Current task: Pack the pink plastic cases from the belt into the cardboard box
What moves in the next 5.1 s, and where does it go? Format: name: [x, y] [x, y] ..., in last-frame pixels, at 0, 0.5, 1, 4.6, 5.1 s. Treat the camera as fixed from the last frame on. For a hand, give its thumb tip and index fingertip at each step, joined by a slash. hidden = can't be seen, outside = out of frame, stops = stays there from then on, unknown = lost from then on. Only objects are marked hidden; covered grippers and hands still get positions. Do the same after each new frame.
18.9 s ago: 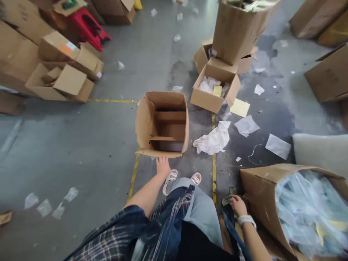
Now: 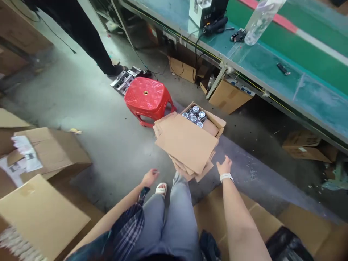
stack of flat brown cardboard sheets: [186, 144] [179, 147] [179, 147] hidden hidden
left hand: [160, 172]/[159, 171] [174, 156]/[178, 157] [173, 155]/[174, 155] unknown
right hand: [218, 163]/[225, 157] [197, 146]/[204, 141] [197, 151]/[201, 146] unknown

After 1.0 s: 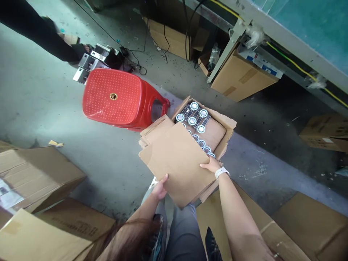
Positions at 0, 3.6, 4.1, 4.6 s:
stack of flat brown cardboard sheets: [177, 162] hidden hidden outside

